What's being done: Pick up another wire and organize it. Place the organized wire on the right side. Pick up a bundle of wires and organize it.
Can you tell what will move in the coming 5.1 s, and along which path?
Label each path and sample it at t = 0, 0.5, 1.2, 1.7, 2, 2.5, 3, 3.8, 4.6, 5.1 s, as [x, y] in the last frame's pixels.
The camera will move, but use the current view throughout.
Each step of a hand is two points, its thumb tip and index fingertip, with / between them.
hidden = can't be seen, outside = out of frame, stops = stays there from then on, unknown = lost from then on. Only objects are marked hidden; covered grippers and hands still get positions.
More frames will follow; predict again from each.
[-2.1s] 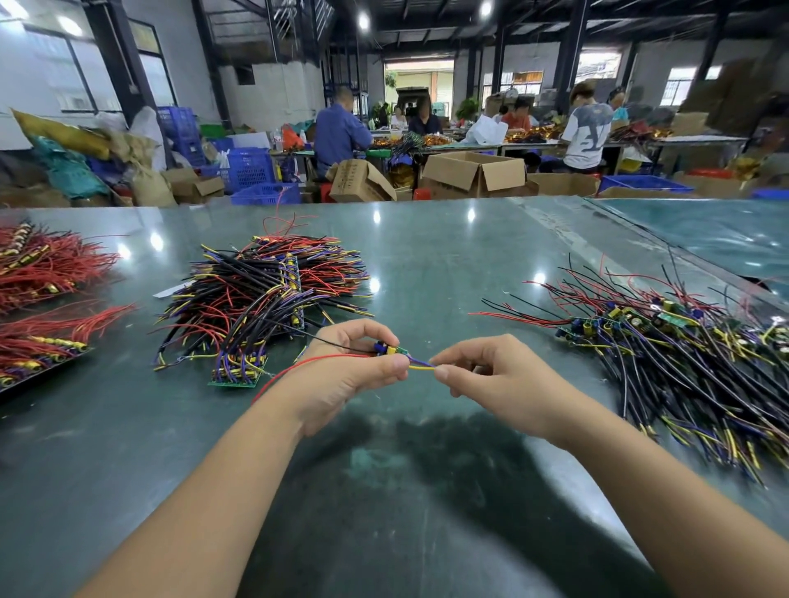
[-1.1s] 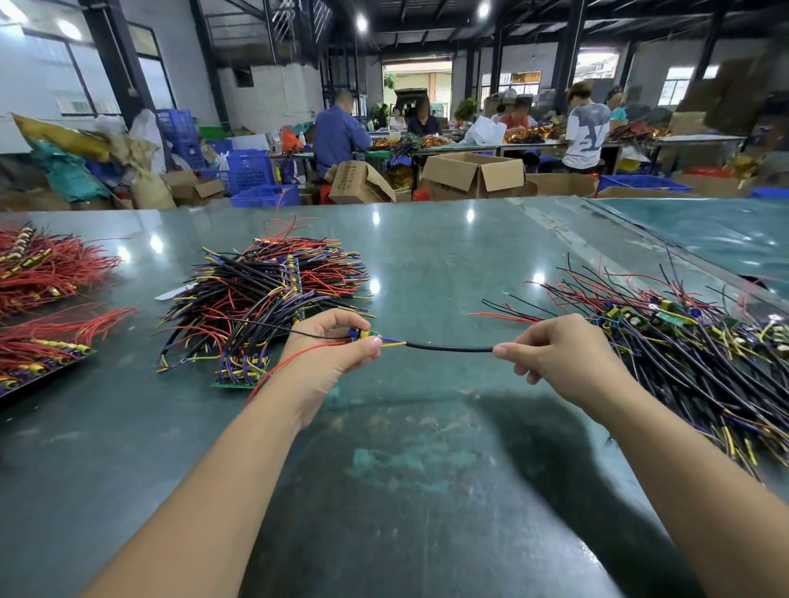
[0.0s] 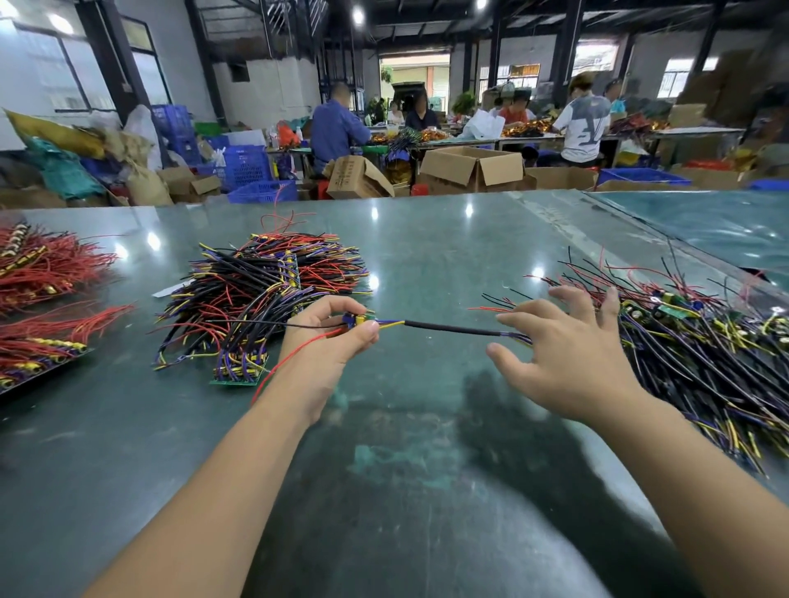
black cable with small circuit board and red lead: [401, 323] [407, 337] [499, 242] [753, 317] hidden hidden hidden hidden hidden hidden
bundle of black and red wires on green board strip: [242, 361] [242, 361] [242, 361] [242, 361] [242, 361] [270, 316] [284, 295] [467, 329] [449, 329] [438, 337]
left hand: [375, 327]/[367, 314] [383, 338]/[375, 323] [393, 316]/[375, 279] [372, 315]/[382, 291] [360, 312]/[375, 295] [277, 330]/[248, 293] [276, 298]/[280, 281] [381, 317]/[388, 325] [433, 359]/[437, 350] [424, 368]/[433, 363]
right hand: [487, 341]/[491, 316] [452, 356]/[474, 368] [533, 292]/[526, 285] [736, 340]/[768, 339] [694, 326]/[716, 304] [479, 358]/[467, 360] [481, 361]/[466, 364] [440, 350]/[438, 332] [448, 344]/[431, 343] [445, 354]/[431, 354]

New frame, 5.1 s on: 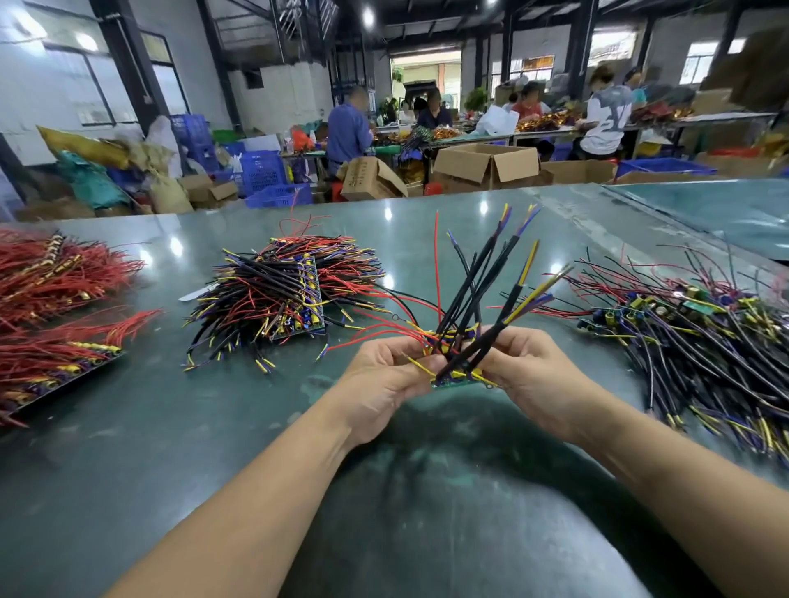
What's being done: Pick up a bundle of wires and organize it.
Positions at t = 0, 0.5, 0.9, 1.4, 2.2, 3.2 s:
bundle of black and red wires on green board strip: [459, 335] [461, 347] [459, 347] [465, 347] [462, 348] [450, 319]
left hand: [445, 366]/[453, 361] [446, 374]/[448, 366] [448, 374]/[451, 364] [457, 377]/[460, 359] [452, 374]/[463, 363] [453, 342]/[461, 330]
right hand: [466, 353]/[451, 352] [457, 361]/[451, 363] [464, 360]/[454, 361] [463, 360]/[464, 360] [460, 353]/[452, 363] [484, 331]/[485, 310]

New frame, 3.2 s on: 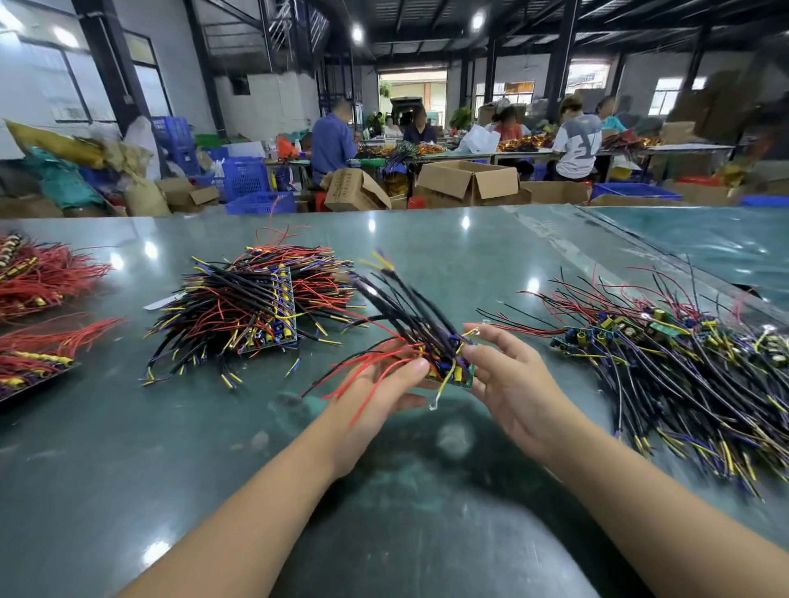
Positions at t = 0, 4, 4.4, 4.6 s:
bundle of black and red wires on green board strip: [422, 339] [394, 385] [397, 387] [389, 389]
left hand: [425, 362]/[433, 350] [412, 421]/[422, 402] [383, 414]/[408, 425] [394, 410]/[431, 399]
right hand: [457, 350]/[459, 329] [448, 379]/[434, 376] [452, 378]/[436, 372] [450, 380]/[437, 379]

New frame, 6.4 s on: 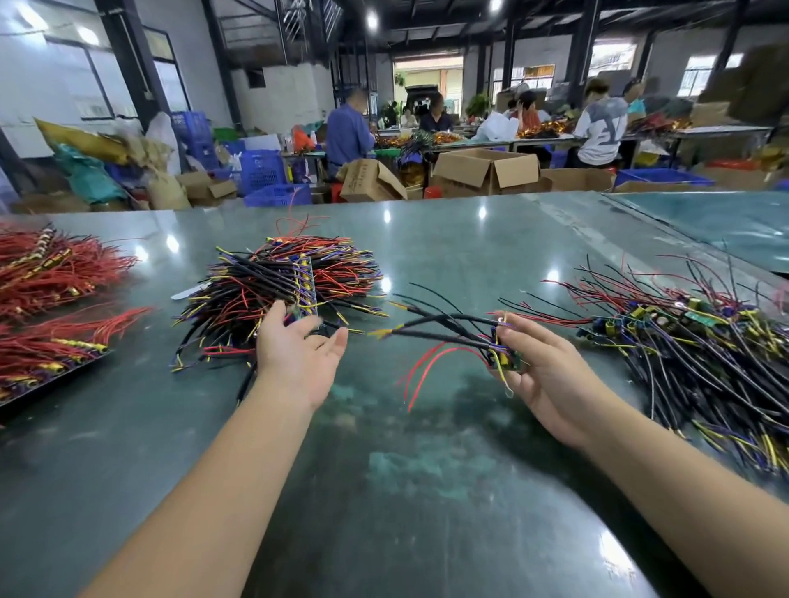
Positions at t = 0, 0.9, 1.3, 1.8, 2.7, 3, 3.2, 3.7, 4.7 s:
bundle of black and red wires on green board strip: [261, 360] [279, 347] stops
small bunch of wires on green boards: [475, 339] [438, 329] [434, 327] [447, 329] [439, 337] [393, 307] [358, 318] [345, 335] [345, 335]
black cable with small circuit board and red lead: hidden hidden hidden hidden hidden [495, 333] [482, 340] [458, 368] [469, 337]
left hand: [292, 296]/[328, 306] [438, 348]/[450, 344] [438, 345]/[443, 337] [453, 369]/[455, 350] [436, 356]/[449, 347] [400, 323]/[413, 319] [385, 330]/[324, 303] [449, 338]/[439, 380] [392, 309]/[419, 324]
right hand: [496, 331]/[489, 319] [455, 373]/[434, 319] [457, 347]/[450, 340] [461, 361]/[450, 357] [469, 353]/[453, 356] [493, 329]/[484, 332] [477, 346]/[469, 337] [448, 368]/[453, 375] [464, 337]/[473, 347]

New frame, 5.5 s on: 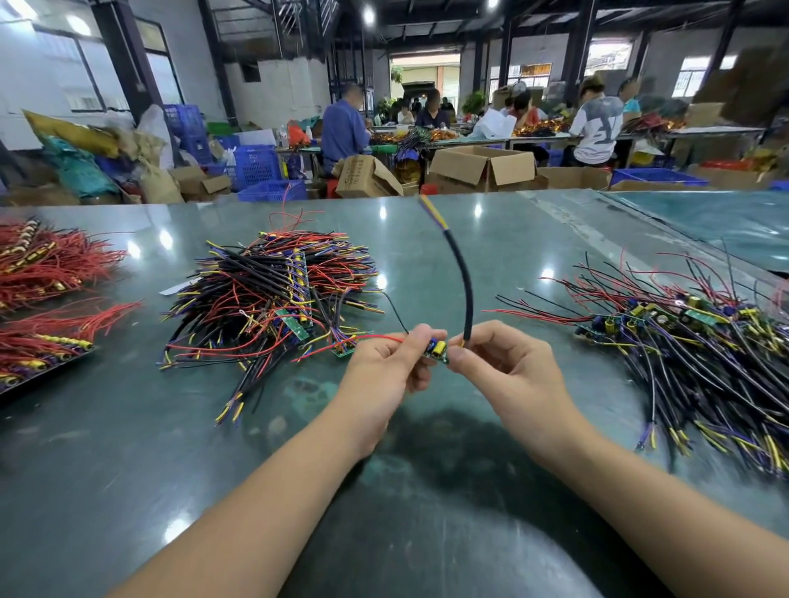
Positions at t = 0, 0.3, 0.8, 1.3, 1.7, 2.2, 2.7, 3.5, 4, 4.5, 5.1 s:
black cable with small circuit board and red lead: [451, 345] [455, 349] [458, 324] [472, 321] [494, 316] [487, 331] [451, 352] [428, 344] [426, 327] stops
left hand: [429, 325]/[451, 335] [421, 317]/[443, 324] [350, 305]/[377, 308] [337, 301]/[348, 304] [373, 301]/[383, 280] [476, 381]/[453, 308] [438, 337]/[451, 324] [416, 340]/[418, 334] [405, 330]/[406, 322] [393, 309]/[392, 314] [400, 335]/[398, 314]
right hand: [445, 353]/[449, 353] [460, 341]/[458, 350] [473, 327]/[473, 321] [493, 322]/[494, 317] [510, 314]/[516, 312] [495, 328]/[506, 324] [452, 354]/[459, 342] [487, 321]/[483, 315] [517, 302]/[500, 308] [503, 317]/[493, 316] [509, 311]/[504, 304]

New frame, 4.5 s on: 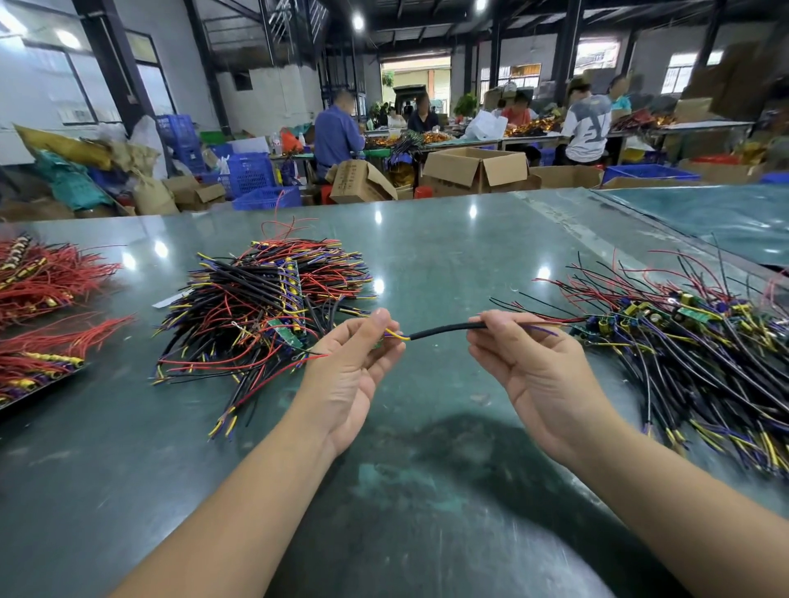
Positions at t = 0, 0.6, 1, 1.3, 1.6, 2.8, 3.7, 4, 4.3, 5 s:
black cable with small circuit board and red lead: [417, 335] [418, 337] [402, 324] [393, 327] [393, 329] [388, 334] [389, 346] [391, 344] [406, 343] [423, 346]
left hand: [385, 317]/[385, 322] [394, 343]/[391, 321] [375, 341]/[374, 319] [363, 332]/[356, 317] [366, 333]/[362, 313] [358, 328]/[353, 318] [364, 333]/[360, 322] [361, 336]/[360, 326] [373, 331]/[374, 323] [396, 341]/[399, 332]
right hand: [494, 322]/[484, 321] [500, 316]/[496, 308] [511, 314]/[510, 307] [487, 339]/[485, 345] [475, 341]/[475, 363] [474, 382]/[481, 398] [459, 398]/[473, 427] [477, 360]/[478, 378] [487, 355]/[501, 380] [494, 364]/[481, 359]

